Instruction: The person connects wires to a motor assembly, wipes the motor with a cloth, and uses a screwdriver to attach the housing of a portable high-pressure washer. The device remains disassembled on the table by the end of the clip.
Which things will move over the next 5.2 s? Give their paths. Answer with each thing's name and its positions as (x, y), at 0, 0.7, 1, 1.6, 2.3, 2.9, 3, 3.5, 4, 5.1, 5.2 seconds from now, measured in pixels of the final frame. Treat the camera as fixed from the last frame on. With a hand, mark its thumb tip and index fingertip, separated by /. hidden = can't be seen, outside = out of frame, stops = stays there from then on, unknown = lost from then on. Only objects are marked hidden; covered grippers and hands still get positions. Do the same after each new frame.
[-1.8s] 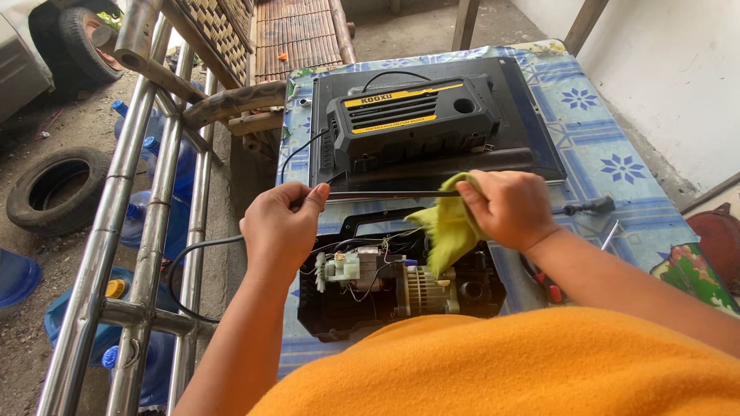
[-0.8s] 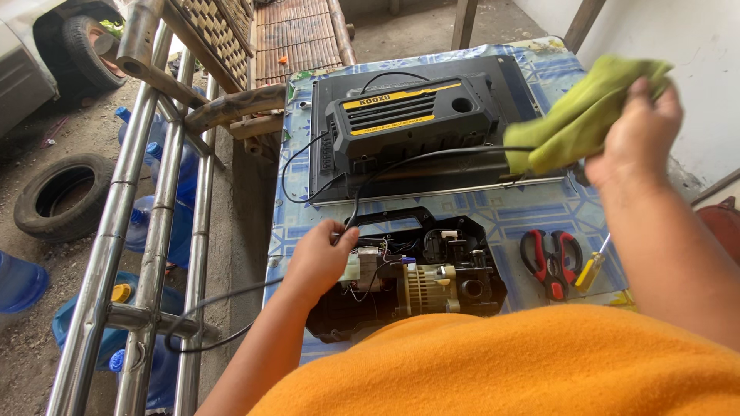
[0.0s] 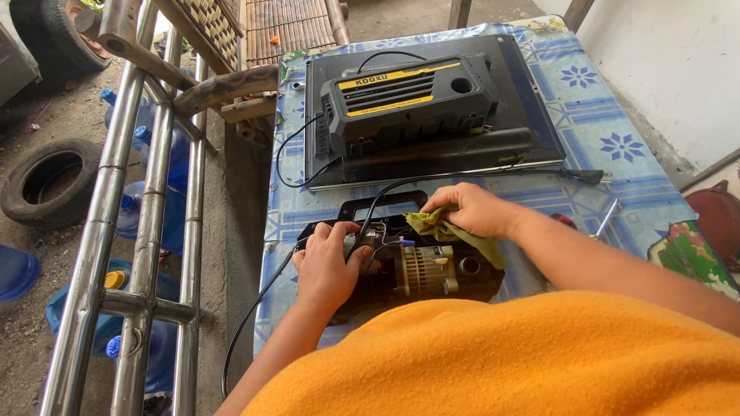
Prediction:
green cloth: (457, 231) (460, 230) (474, 221) (495, 259) (492, 261) (478, 243) (491, 263) (482, 249) (498, 266) (489, 285) (483, 284)
right hand: (442, 223)/(415, 215) (442, 229)/(433, 219) (471, 206)/(437, 200) (466, 245)/(478, 225) (455, 227)/(468, 228) (490, 252)/(463, 244) (479, 247)/(454, 243) (487, 249)/(454, 244) (484, 250)/(448, 243) (447, 263)/(422, 254) (450, 260)/(421, 255)

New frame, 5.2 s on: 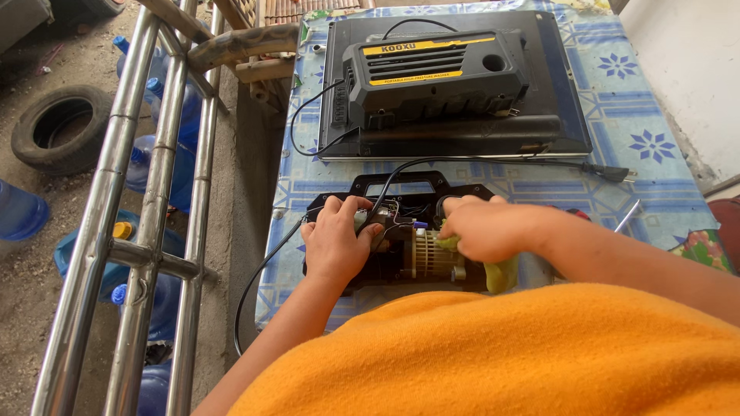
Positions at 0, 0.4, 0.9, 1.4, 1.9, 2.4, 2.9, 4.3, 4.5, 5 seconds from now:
green cloth: (497, 272) (466, 220) (493, 218) (497, 199) (480, 210) (518, 225) (524, 240) (464, 155) (482, 179) (457, 192)
open washer housing with motor assembly: (405, 240) (404, 240) (405, 240) (405, 238) (409, 241) (406, 240) (413, 226) (415, 194) (416, 191) (411, 189)
left hand: (379, 226)/(366, 208) (378, 227)/(366, 206) (380, 226)/(367, 207) (379, 223)/(364, 201) (398, 292)/(388, 206) (385, 296)/(386, 204) (400, 254)/(375, 194) (395, 188)/(371, 154) (394, 187)/(371, 155) (389, 184)/(368, 161)
right hand: (466, 244)/(436, 237) (442, 249)/(426, 239) (442, 248)/(427, 241) (493, 188)/(481, 181) (509, 251)/(465, 233) (466, 292)/(472, 229) (461, 209)/(457, 191) (448, 204)/(451, 177) (496, 152)/(495, 151) (443, 206)/(441, 190)

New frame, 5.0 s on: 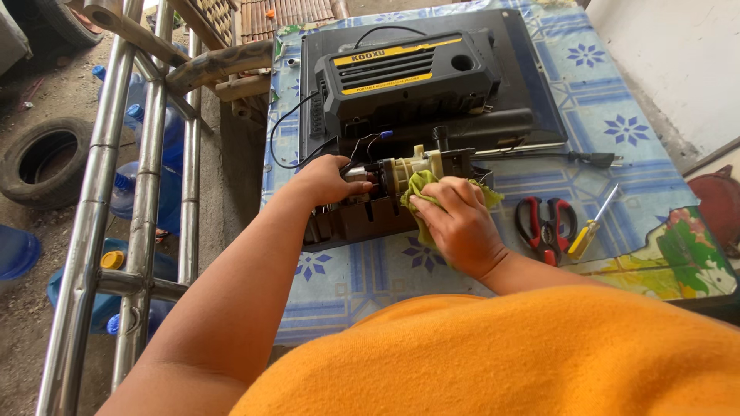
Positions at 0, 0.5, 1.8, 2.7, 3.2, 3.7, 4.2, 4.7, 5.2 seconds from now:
green cloth: (434, 194) (462, 199) (356, 248) (485, 239) (487, 236) (517, 231) (476, 205) (479, 218) (484, 226)
open washer housing with motor assembly: (393, 194) (392, 191) (396, 190) (397, 193) (395, 192) (398, 207) (388, 226) stops
left hand: (371, 191)/(350, 169) (371, 189)/(352, 169) (372, 190)/(354, 163) (372, 188)/(353, 162) (373, 188)/(355, 164) (375, 207)/(358, 173) (368, 241)/(359, 194) (367, 246)/(360, 200) (368, 247)/(362, 202)
right hand: (421, 209)/(417, 194) (407, 219)/(399, 213) (373, 249)/(343, 231) (497, 235)/(482, 234) (502, 181)/(481, 179) (520, 182)/(512, 176) (417, 245)/(393, 212) (431, 252)/(404, 224) (430, 257)/(404, 225)

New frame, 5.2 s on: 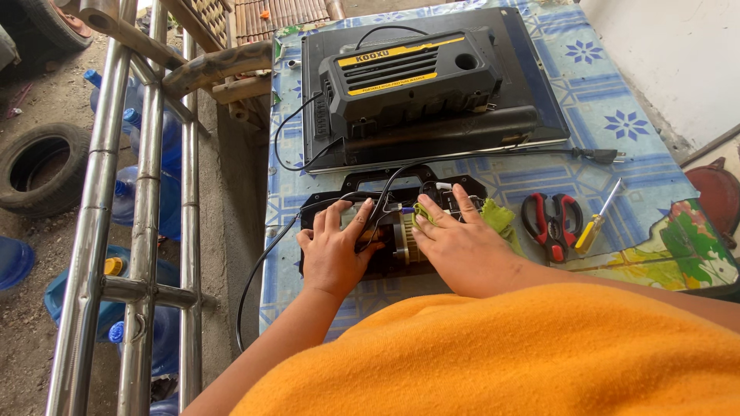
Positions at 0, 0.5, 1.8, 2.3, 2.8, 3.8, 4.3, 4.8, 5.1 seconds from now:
green cloth: (495, 222) (478, 246) (496, 207) (493, 204) (534, 206) stops
black power cord: (387, 183) (387, 183) (387, 183) (387, 183) (387, 183) (300, 148) (406, 89) (392, 73) (339, 87)
left hand: (377, 247)/(369, 203) (386, 255)/(375, 207) (384, 250)/(374, 207) (384, 251)/(375, 207) (374, 277)/(356, 204) (209, 165)/(236, 184) (418, 192)/(375, 138) (374, 123)/(366, 124) (278, 54)/(277, 93)
right hand: (440, 254)/(412, 224) (502, 195)/(482, 183) (493, 180)/(470, 177) (484, 178)/(464, 163) (551, 173)/(540, 161) (385, 168)/(382, 152) outside outside (491, 88)/(487, 89)

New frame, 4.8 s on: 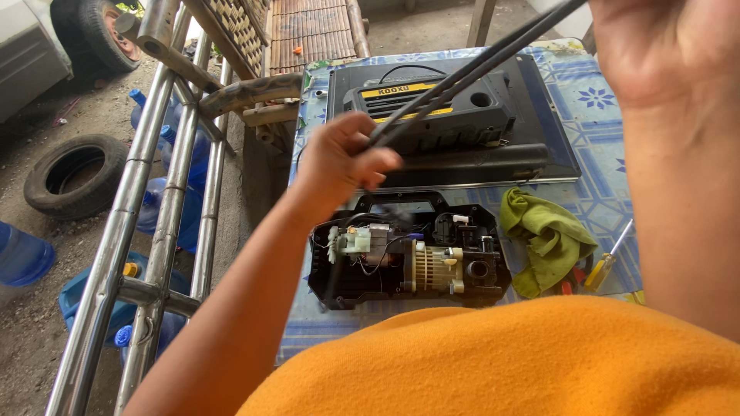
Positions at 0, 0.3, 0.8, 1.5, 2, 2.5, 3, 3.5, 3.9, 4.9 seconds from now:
green cloth: (543, 238) (543, 238) (543, 238) (543, 238) (543, 238) (532, 238) (447, 199) (509, 224) (518, 226) (527, 227)
black power cord: (416, 106) (369, 116) (414, 136) (389, 157) (394, 191) (404, 197) stops
left hand: (394, 147)/(386, 148) (314, 82)/(309, 116) (420, 166)/(404, 155) (344, 172)/(337, 165) (329, 198)/(328, 192) (308, 217)/(309, 213) (318, 256)/(302, 241) (322, 250)/(299, 236) (405, 251)/(401, 236) (415, 224)/(410, 224)
right hand: outside (505, 123)/(502, 123) (426, 147)/(427, 164) (448, 156)/(452, 145) (456, 198)/(448, 195) (549, 229)/(552, 211) (465, 209)/(452, 198) (524, 216)/(520, 206) (532, 228)/(528, 217) (429, 222)/(426, 209)

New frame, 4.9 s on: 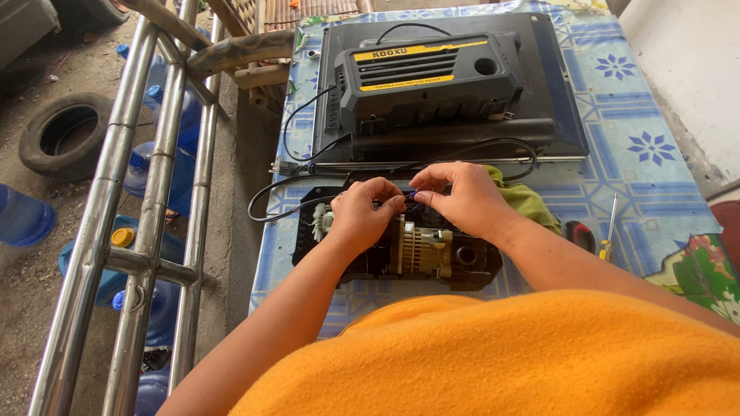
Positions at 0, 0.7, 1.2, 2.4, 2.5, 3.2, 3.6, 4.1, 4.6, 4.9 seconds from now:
green cloth: (523, 202) (523, 202) (523, 202) (523, 202) (523, 202) (523, 202) (495, 200) (490, 197) (476, 220) (475, 220)
left hand: (403, 199)/(398, 200) (399, 212)/(396, 212) (395, 211)/(393, 212) (391, 209)/(391, 207) (391, 210)/(391, 207) (398, 212)/(398, 202) (353, 203)/(340, 175) (364, 234)/(350, 206) (404, 259)/(407, 230) (406, 248)/(409, 225)
right hand: (417, 197)/(414, 184) (411, 207)/(411, 207) (403, 202)/(408, 211) (403, 205)/(405, 202) (404, 205)/(404, 203) (441, 171)/(436, 180) (513, 216)/(498, 188) (501, 145)/(500, 143) (480, 194)/(483, 186) (477, 199)/(479, 189)

